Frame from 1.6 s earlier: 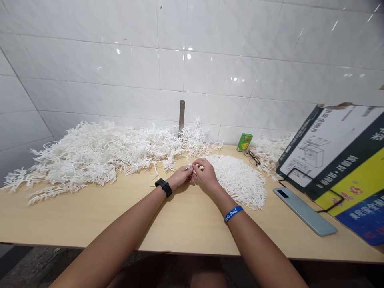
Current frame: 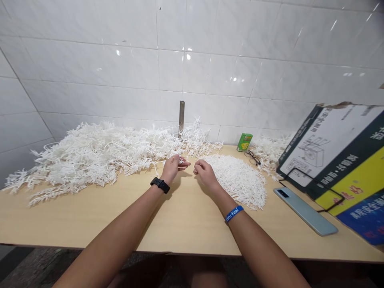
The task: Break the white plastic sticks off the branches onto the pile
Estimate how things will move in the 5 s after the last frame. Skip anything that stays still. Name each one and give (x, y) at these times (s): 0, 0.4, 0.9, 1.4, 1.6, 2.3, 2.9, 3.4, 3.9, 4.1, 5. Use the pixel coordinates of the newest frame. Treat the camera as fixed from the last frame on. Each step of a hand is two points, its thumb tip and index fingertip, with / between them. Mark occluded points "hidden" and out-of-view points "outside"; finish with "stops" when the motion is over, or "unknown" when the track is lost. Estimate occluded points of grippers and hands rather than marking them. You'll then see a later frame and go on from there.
small white plastic branch: (181, 161) (188, 164) (194, 168) (192, 167) (192, 167) (192, 169) (192, 164) (178, 161) (192, 167) (192, 167) (180, 160)
left hand: (181, 154)/(186, 161) (189, 159)/(194, 163) (197, 165)/(198, 172) (194, 166)/(195, 171) (193, 166)/(195, 172) (194, 166)/(198, 171) (191, 160)/(196, 160) (178, 156)/(184, 159) (192, 162)/(197, 164) (194, 163)/(198, 164) (176, 155)/(181, 159)
right hand: (198, 167)/(197, 170) (207, 162)/(204, 158) (195, 165)/(194, 167) (194, 165)/(193, 168) (193, 166)/(193, 167) (194, 167)/(195, 172) (193, 167)/(195, 171) (195, 167)/(198, 172) (194, 165)/(194, 165) (195, 165)/(194, 168) (197, 164)/(197, 168)

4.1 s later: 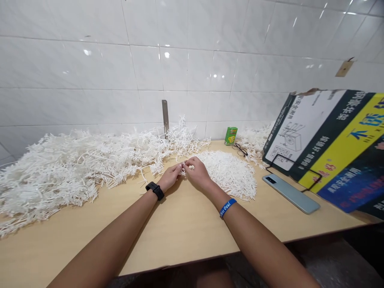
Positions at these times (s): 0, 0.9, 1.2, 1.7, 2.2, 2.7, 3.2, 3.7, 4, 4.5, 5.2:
small white plastic branch: (182, 169) (168, 163) (168, 163) (171, 165) (170, 165) (177, 167) (179, 169) stops
left hand: (183, 164)/(187, 165) (164, 158)/(169, 162) (166, 158)/(171, 161) (168, 158)/(174, 162) (167, 157)/(175, 158) (176, 161)/(183, 160) (181, 165)/(183, 171) (182, 165)/(185, 167) (180, 163)/(184, 163) (180, 163)/(184, 163) (183, 164)/(187, 164)
right hand: (184, 166)/(184, 169) (187, 164)/(187, 169) (186, 164)/(184, 166) (199, 162)/(192, 157) (184, 172)/(179, 169) (178, 169)/(176, 173) (180, 169)/(178, 170) (179, 168)/(176, 169) (181, 169)/(178, 168) (180, 168)/(178, 168) (180, 170)/(179, 175)

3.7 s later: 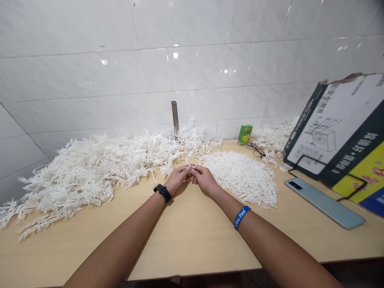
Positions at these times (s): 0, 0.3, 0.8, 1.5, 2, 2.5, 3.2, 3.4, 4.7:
small white plastic branch: (191, 169) (190, 168) (190, 170) (190, 171) (187, 174) (182, 170) (185, 171) (180, 168) (188, 174)
left hand: (192, 168)/(195, 170) (190, 166)/(194, 166) (190, 166)/(194, 166) (193, 168)/(197, 167) (188, 164)/(194, 166) (183, 162)/(191, 161) (183, 162)/(190, 166) (179, 160)/(187, 166) (191, 168)/(191, 182)
right hand: (190, 171)/(187, 172) (191, 172)/(188, 171) (190, 171)/(189, 171) (190, 173)/(189, 178) (191, 175)/(193, 182) (206, 165)/(202, 162) (189, 177)/(189, 181) (197, 172)/(197, 175) (189, 178)/(190, 182)

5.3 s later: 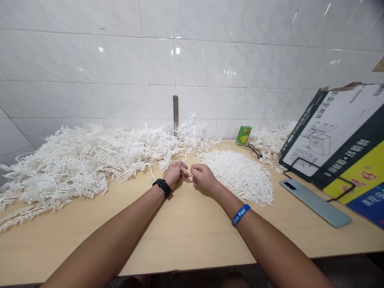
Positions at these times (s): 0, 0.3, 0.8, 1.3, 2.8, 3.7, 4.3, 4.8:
small white plastic branch: (183, 170) (184, 166) (189, 164) (192, 165) (187, 170) (190, 169) (186, 168) (188, 163)
left hand: (186, 161)/(188, 169) (185, 159)/(193, 162) (189, 160)/(196, 159) (193, 163)/(198, 163) (188, 160)/(194, 162) (192, 163)/(192, 174) (184, 158)/(191, 162) (187, 158)/(195, 160)
right hand: (190, 172)/(195, 178) (204, 163)/(201, 166) (187, 169)/(185, 171) (192, 170)/(194, 173) (190, 173)/(194, 177) (190, 172)/(193, 176) (193, 167)/(192, 171) (186, 169)/(183, 171)

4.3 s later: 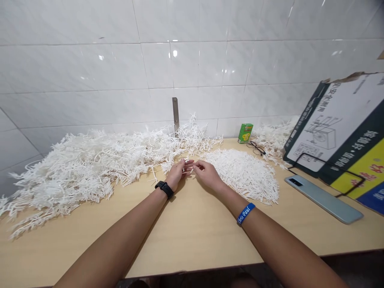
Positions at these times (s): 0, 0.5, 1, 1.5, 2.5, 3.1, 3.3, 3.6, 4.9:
white plastic branch with sticks: hidden hidden hidden hidden hidden hidden (169, 161) (173, 176) (187, 180)
left hand: (185, 158)/(193, 162) (188, 158)/(197, 160) (192, 160)/(199, 159) (192, 161)/(199, 165) (193, 163)/(194, 159) (173, 158)/(177, 155) (168, 162)/(171, 160) (173, 165)/(175, 165) (188, 177)/(191, 173)
right hand: (195, 167)/(194, 171) (188, 169)/(186, 172) (187, 170)/(189, 172) (191, 171)/(193, 176) (193, 168)/(187, 164) (212, 159)/(207, 151) (211, 159)/(204, 153) (200, 166)/(194, 167) (193, 173)/(193, 175)

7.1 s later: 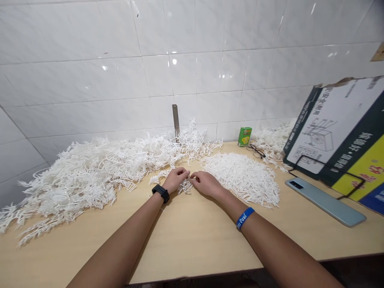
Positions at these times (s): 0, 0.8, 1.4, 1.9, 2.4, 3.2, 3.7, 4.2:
white plastic branch with sticks: (185, 185) (187, 182) (188, 183) (188, 182) (188, 183) (189, 181) (186, 179) (188, 177)
left hand: (190, 172)/(187, 179) (191, 172)/(191, 175) (191, 174)/(188, 169) (193, 175)/(194, 175) (190, 176)/(194, 178) (190, 177)/(196, 177) (187, 174)/(190, 169) (190, 178)/(191, 166)
right hand: (189, 180)/(191, 182) (193, 178)/(196, 184) (195, 174)/(195, 178) (193, 175)/(198, 182) (193, 176)/(198, 182) (194, 176)/(199, 182) (200, 170)/(204, 177) (196, 173)/(193, 172)

